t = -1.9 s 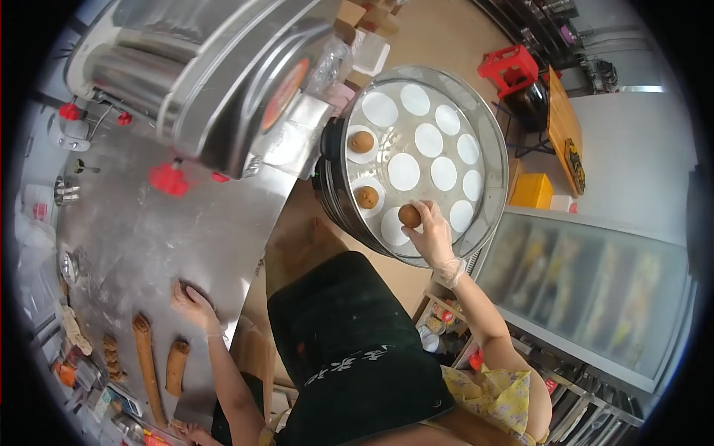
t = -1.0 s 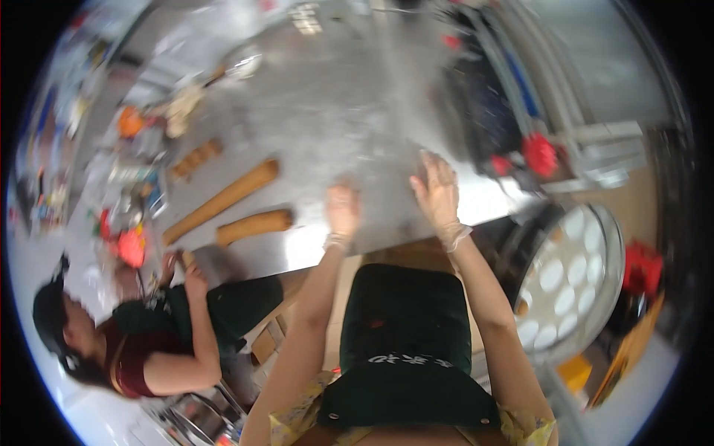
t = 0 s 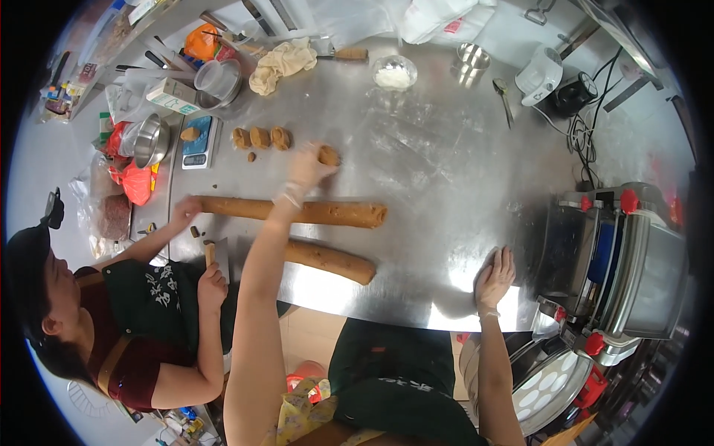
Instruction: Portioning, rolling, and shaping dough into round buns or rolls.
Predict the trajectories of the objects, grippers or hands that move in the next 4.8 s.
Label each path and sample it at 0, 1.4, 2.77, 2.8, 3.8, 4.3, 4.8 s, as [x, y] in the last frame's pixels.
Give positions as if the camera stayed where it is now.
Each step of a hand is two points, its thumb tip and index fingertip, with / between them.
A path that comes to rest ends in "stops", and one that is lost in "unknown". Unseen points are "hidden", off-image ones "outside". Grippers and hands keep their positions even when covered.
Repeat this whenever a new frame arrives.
brown dough piece: [327, 156] [459, 284] [467, 283] [468, 284] [461, 279] [466, 278] [472, 282]
left hand: [334, 167]/[326, 146] [446, 281]/[444, 269] [455, 291]/[465, 274] [456, 291]/[466, 274] [459, 289]/[457, 283] [462, 290]/[459, 286] [465, 288]/[467, 283]
right hand: [492, 267]/[501, 250] [463, 248]/[466, 249] [481, 266]/[483, 261] [483, 269]/[485, 264] [468, 243]/[472, 258] [477, 252]/[479, 263] [482, 263]/[482, 269]

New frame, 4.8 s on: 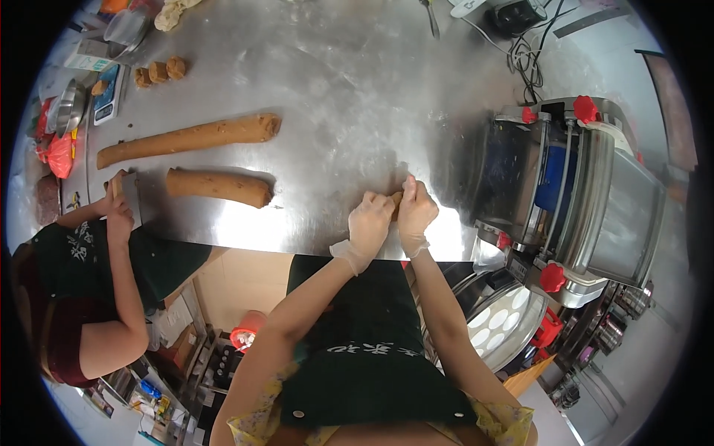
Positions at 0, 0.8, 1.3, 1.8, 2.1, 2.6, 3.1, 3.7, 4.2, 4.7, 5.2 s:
brown dough piece: [395, 203] [391, 206] [385, 210] [383, 211] [373, 209] [382, 202] [390, 201] [401, 209] [403, 215] [399, 224] [387, 201]
left hand: [388, 211]/[390, 205] [385, 222]/[394, 209] [374, 222]/[390, 205] [387, 232]/[386, 214] [385, 221]/[371, 204] [386, 210]/[383, 198] [389, 211]/[388, 199] [396, 221]/[401, 204] [394, 233]/[403, 214] [392, 237]/[402, 215] [383, 209]/[391, 187]
right hand: [407, 182]/[408, 190] [406, 188]/[409, 188] [399, 194]/[403, 189] [411, 205]/[404, 204] [364, 179]/[375, 186] [378, 159]/[390, 176] [402, 164]/[406, 178] [413, 184]/[413, 196] [420, 194]/[419, 203] [422, 204]/[420, 211] [405, 179]/[405, 189]

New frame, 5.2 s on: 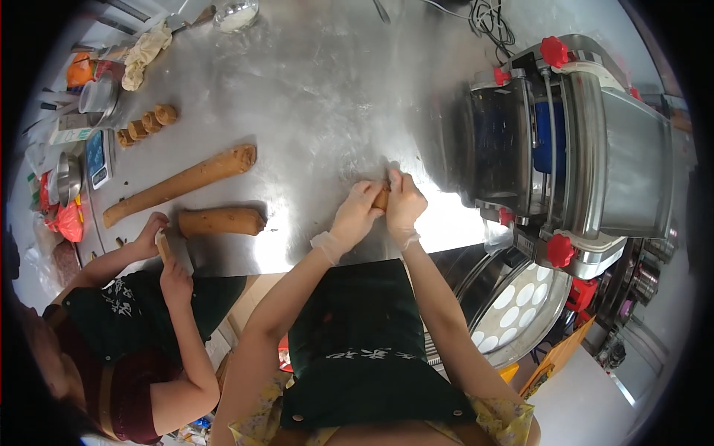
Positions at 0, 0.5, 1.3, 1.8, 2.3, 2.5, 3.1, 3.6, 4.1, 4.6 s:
brown dough piece: [380, 200] [385, 218] [375, 205] [375, 212] [375, 222] [367, 232] [386, 227] [387, 225] [398, 232] [397, 234]
left hand: [379, 208]/[381, 185] [379, 234]/[390, 210] [371, 217]/[381, 194] [374, 224]/[377, 194] [388, 227]/[396, 201] [380, 244]/[383, 231] [406, 254]/[401, 199] [411, 233]/[410, 202] [399, 223]/[399, 187] [406, 225]/[403, 191]
right hand: [394, 174]/[397, 184] [398, 193]/[398, 199] [391, 176]/[392, 187] [395, 187]/[396, 196] [417, 213]/[409, 212] [416, 219]/[406, 220] [411, 206]/[370, 193] [414, 210]/[375, 194] [428, 210]/[394, 189] [422, 209]/[393, 183]

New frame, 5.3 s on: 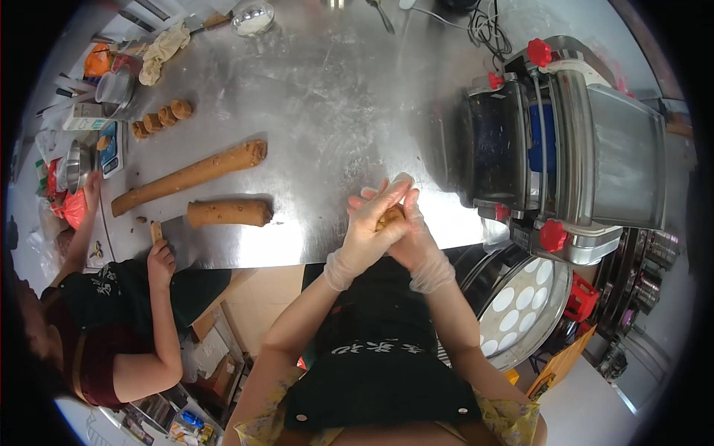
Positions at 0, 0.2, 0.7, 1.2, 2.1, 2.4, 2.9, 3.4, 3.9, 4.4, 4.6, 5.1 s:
brown dough piece: [390, 219] [390, 222] [390, 224] [377, 238] [371, 214] [369, 212] [375, 212] [371, 213] [374, 211] [371, 218] [375, 214] [368, 218]
left hand: [402, 223]/[404, 185] [401, 220]/[396, 185] [400, 227]/[395, 182] [385, 235]/[395, 198] [346, 220]/[359, 185] [356, 227]/[359, 186] [372, 227]/[376, 184] [364, 221]/[365, 176] [374, 229]/[367, 182] [364, 227]/[359, 180] [374, 234]/[368, 191] [364, 225]/[357, 178]
right hand: [411, 192]/[371, 187] [414, 198]/[385, 181] [410, 196]/[378, 184] [386, 211]/[361, 203] [409, 232]/[413, 204] [394, 225]/[405, 199] [391, 221]/[394, 186] [387, 223]/[396, 190] [381, 215]/[389, 182] [383, 226]/[393, 194] [384, 213]/[388, 181] [379, 226]/[388, 195]

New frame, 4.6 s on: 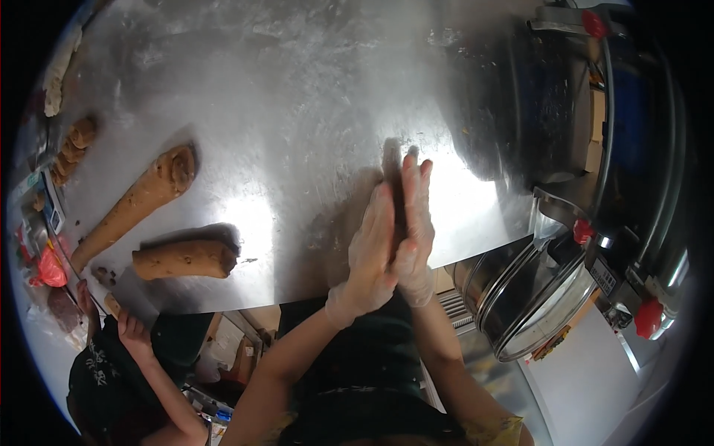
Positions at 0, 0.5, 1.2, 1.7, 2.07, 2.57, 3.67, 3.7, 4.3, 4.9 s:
brown dough piece: [398, 236] [388, 244] [387, 247] [398, 242] [400, 244] [387, 234] [537, 280] [535, 277] [543, 286] [543, 286]
brown dough piece: [81, 133] [81, 133] [81, 133] [81, 133] [81, 133] [81, 133] [81, 133] [81, 133] [81, 133] [110, 116]
left hand: [402, 281]/[380, 189] [384, 264]/[360, 174] [381, 265]/[366, 177] [397, 287]/[389, 191] [395, 282]/[383, 192] [367, 249]/[358, 192] [310, 183]/[313, 159] [309, 183]/[311, 159] [367, 197]/[371, 176] [135, 114]/[109, 102]
right hand: [417, 247]/[411, 166] [409, 261]/[412, 188] [415, 273]/[419, 189] [413, 268]/[413, 174] [431, 265]/[427, 175] [414, 241]/[427, 194] [526, 280]/[541, 274] [525, 278]/[540, 272] [419, 140]/[441, 111] [432, 131]/[445, 101]

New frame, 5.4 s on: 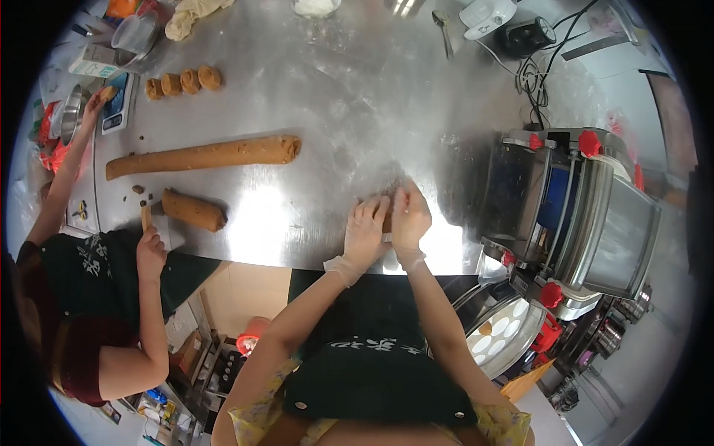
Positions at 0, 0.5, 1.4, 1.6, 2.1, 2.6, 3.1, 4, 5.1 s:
brown dough piece: [387, 219] [377, 222] [372, 210] [386, 219] [395, 218] [381, 212] [381, 219] [383, 221] [392, 219]
left hand: [394, 239]/[387, 200] [345, 225]/[337, 199] [371, 213]/[366, 202] [382, 222]/[378, 209] [387, 218]/[393, 205] [372, 237]/[380, 222] [385, 236]/[381, 220] [387, 229]/[387, 219] [389, 221]/[391, 211]
right hand: [405, 194]/[414, 183] [380, 192]/[386, 181] [377, 180]/[381, 183] [389, 181]/[392, 189] [417, 194]/[412, 195] [392, 199]/[397, 191] [401, 201]/[401, 200] [390, 189]/[393, 204] [409, 198]/[409, 199]

